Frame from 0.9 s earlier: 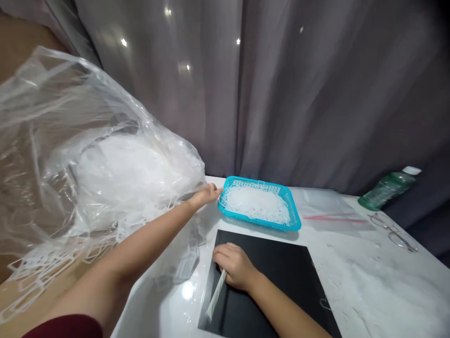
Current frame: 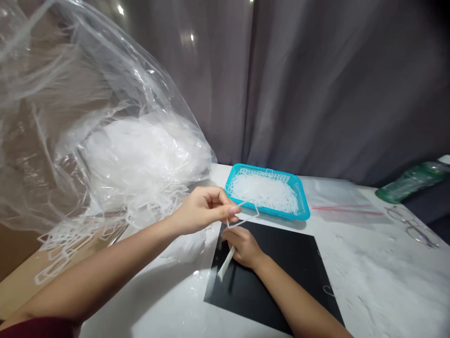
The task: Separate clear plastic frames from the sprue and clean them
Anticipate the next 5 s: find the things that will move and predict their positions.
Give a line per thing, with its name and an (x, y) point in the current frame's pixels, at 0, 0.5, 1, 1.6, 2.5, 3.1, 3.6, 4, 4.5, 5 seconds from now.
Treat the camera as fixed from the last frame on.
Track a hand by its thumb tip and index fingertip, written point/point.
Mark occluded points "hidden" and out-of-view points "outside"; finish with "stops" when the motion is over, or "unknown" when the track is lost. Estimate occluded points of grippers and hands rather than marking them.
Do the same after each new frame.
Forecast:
blue basket of plastic frames: (267, 192) (267, 192) (267, 193) (274, 201) (278, 203) stops
white-handled trimming tool: (226, 262) (225, 268) (249, 225) (286, 261) (285, 255) (282, 252) (274, 245) (274, 243) stops
clear plastic frame: hidden hidden hidden hidden hidden hidden hidden (221, 181) (248, 256) (256, 258)
left hand: (241, 210)/(229, 213) (221, 207)/(223, 204) (230, 199)/(226, 201) (238, 206)/(233, 209) (217, 221)/(216, 225) (255, 185)/(260, 176) (227, 188)/(225, 183) (229, 183)/(227, 181) (233, 261)/(216, 235) (240, 253)/(225, 223)
right hand: (230, 240)/(222, 244) (230, 241)/(221, 247) (263, 221)/(252, 205) (278, 235)/(269, 226) (277, 231)/(270, 223) (275, 232)/(268, 221) (272, 230)/(264, 220) stops

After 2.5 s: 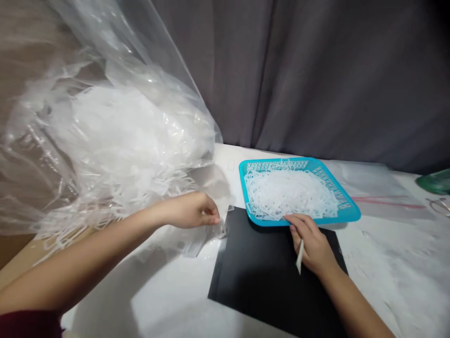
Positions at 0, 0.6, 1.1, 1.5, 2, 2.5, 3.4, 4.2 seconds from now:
blue basket of plastic frames: (295, 193) (302, 200) (301, 196) (301, 197) (298, 198) (299, 198) (301, 198) (312, 201)
white-handled trimming tool: (300, 254) (297, 251) (287, 242) (287, 239) (289, 239) (289, 238) hidden (289, 315)
clear plastic frame: hidden hidden hidden (226, 165) (272, 305) (286, 311) (244, 214) hidden
left hand: (221, 216)/(219, 220) (271, 173)/(277, 161) (232, 173)/(230, 167) (235, 169)/(233, 165) (248, 319)/(220, 260) (263, 315)/(234, 241) (238, 216)/(236, 223) (135, 159)/(115, 135)
right hand: (291, 227)/(283, 217) (290, 228)/(281, 215) (286, 225)/(277, 213) (286, 224)/(277, 212) (287, 224)/(278, 213) (287, 224)/(278, 212) (284, 218)/(276, 202) (252, 273)/(245, 263)

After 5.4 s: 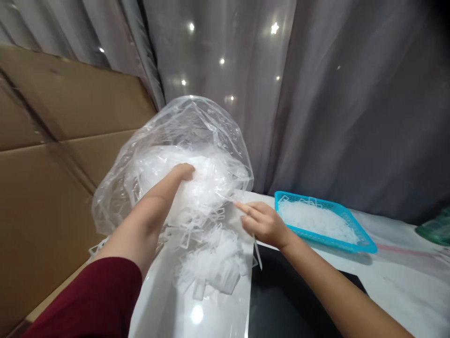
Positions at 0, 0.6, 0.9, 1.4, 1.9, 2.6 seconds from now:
white-handled trimming tool: (255, 244) (204, 190) (231, 261) (241, 275) (286, 290) hidden
bunch of clear plastic frames: hidden (189, 196) (215, 244) (211, 262) (205, 263) (205, 263)
right hand: (243, 215)/(244, 219) (192, 186)/(204, 174) (221, 239)/(230, 234) (242, 258)/(242, 257) (287, 271)/(281, 267) (185, 185)/(186, 179)

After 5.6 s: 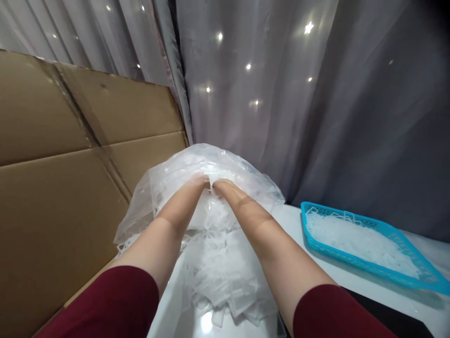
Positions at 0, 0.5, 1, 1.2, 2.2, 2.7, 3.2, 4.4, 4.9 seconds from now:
large clear bag of plastic frames: (204, 183) (204, 183) (204, 183) (204, 183) (204, 183) (201, 195) (210, 193) (215, 191) (213, 190)
bunch of clear plastic frames: hidden (215, 163) (229, 193) (237, 231) (230, 267) (223, 278) (228, 259) (241, 263) (232, 262)

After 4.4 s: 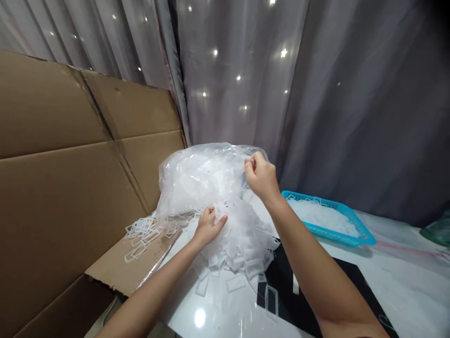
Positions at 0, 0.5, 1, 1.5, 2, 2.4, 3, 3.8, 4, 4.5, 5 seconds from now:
large clear bag of plastic frames: (211, 178) (210, 178) (210, 175) (212, 174) (218, 159) (212, 160) (210, 175) (205, 175) stops
bunch of clear plastic frames: (232, 230) (225, 230) (225, 238) (225, 238) (226, 240) (223, 241) (222, 247) stops
left hand: (223, 216)/(221, 213) (213, 198)/(208, 195) (217, 175)/(213, 177) (216, 170)/(213, 177) (219, 154)/(220, 161) (214, 154)/(215, 160) (208, 180)/(207, 184) (205, 202)/(209, 200) (207, 204)/(210, 203) (214, 167)/(218, 171) (220, 181)/(225, 181)
right hand: (246, 167)/(244, 168) (241, 232)/(244, 231) (222, 245)/(217, 227) (224, 215)/(223, 208) (225, 211)/(220, 195) (228, 219)/(229, 222) (230, 194)/(232, 192) (221, 181)/(221, 185) (224, 163)/(224, 171) (229, 166)/(230, 171) (222, 174)/(228, 170)

